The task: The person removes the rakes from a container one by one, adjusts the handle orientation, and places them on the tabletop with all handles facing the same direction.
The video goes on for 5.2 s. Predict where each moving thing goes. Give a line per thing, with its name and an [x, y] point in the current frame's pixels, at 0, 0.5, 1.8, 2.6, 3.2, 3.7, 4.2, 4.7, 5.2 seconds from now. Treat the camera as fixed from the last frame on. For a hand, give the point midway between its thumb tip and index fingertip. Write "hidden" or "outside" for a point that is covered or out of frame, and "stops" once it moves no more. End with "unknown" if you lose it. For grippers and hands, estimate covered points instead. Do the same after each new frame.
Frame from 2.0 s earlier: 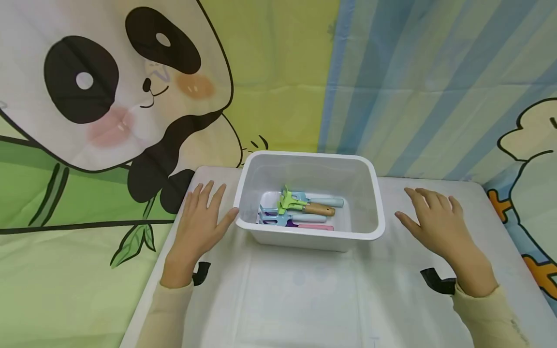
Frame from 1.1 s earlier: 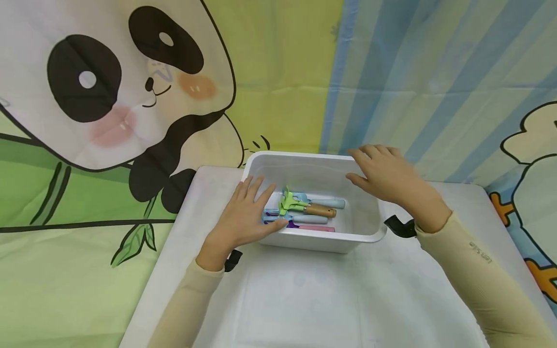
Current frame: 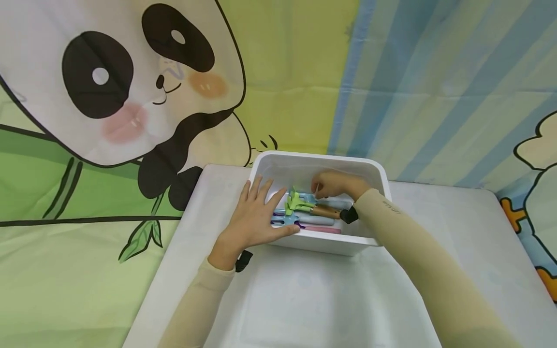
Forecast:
green rake with wooden handle: [314, 210] [316, 210] [315, 210] [343, 181] [399, 174] [432, 195] [412, 211] [407, 213] [405, 213]
right hand: [314, 196] [313, 207] [312, 211] [334, 182] [390, 171] [424, 191] [408, 209] [403, 215] [407, 211]

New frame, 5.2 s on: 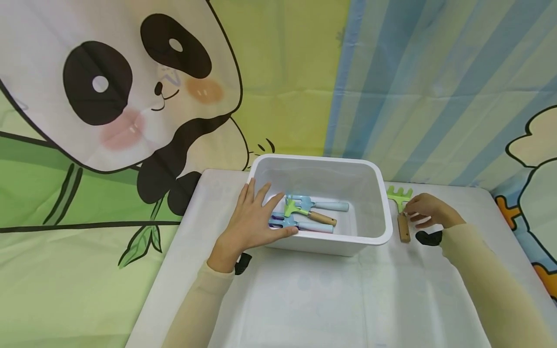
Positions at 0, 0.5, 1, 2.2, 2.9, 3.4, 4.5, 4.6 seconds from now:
green rake with wooden handle: [311, 215] [311, 215] [311, 215] [311, 215] [310, 213] [311, 213] [319, 193] [322, 191]
right hand: [403, 211] [404, 180] [377, 170] [304, 200] [303, 215] [303, 216] [312, 195] [315, 191]

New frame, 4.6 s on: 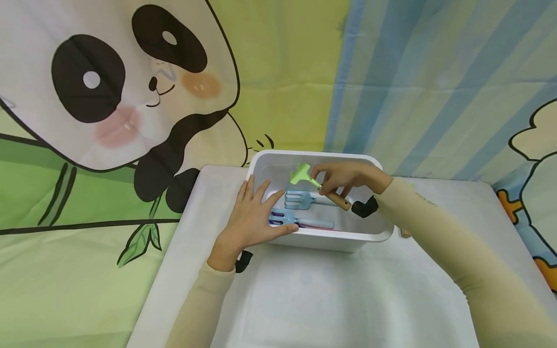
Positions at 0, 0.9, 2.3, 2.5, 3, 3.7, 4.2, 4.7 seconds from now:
green rake with wooden handle: [322, 189] [407, 174] [433, 211] stops
right hand: [315, 188] [400, 168] [432, 210] [431, 211] unknown

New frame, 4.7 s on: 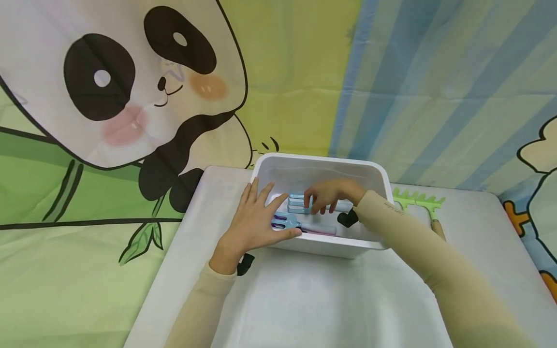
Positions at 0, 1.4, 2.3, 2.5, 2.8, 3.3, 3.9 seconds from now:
light blue fork rake: [302, 225] [304, 223] [325, 202] [333, 198] [345, 193] [390, 187] [448, 199]
right hand: [307, 210] [308, 226] [327, 205] [334, 202] [348, 197] [391, 192] [449, 203]

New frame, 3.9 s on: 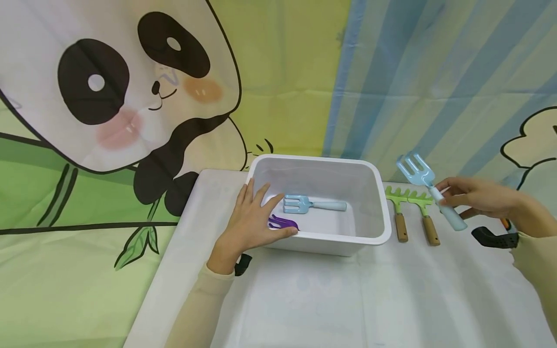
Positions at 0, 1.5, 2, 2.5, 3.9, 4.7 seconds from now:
light blue fork rake: [435, 193] hidden hidden [454, 226] stops

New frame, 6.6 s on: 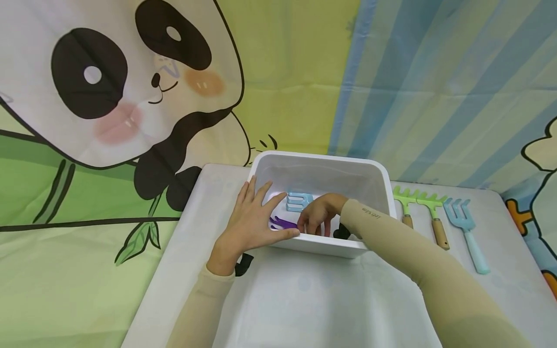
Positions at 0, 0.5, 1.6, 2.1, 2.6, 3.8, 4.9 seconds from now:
purple rake with pink handle: [300, 228] [301, 224] [343, 189] [397, 197] [434, 245] [422, 291] [419, 292]
right hand: [305, 241] [304, 227] [345, 194] [399, 203] [435, 252] [423, 299] [410, 226]

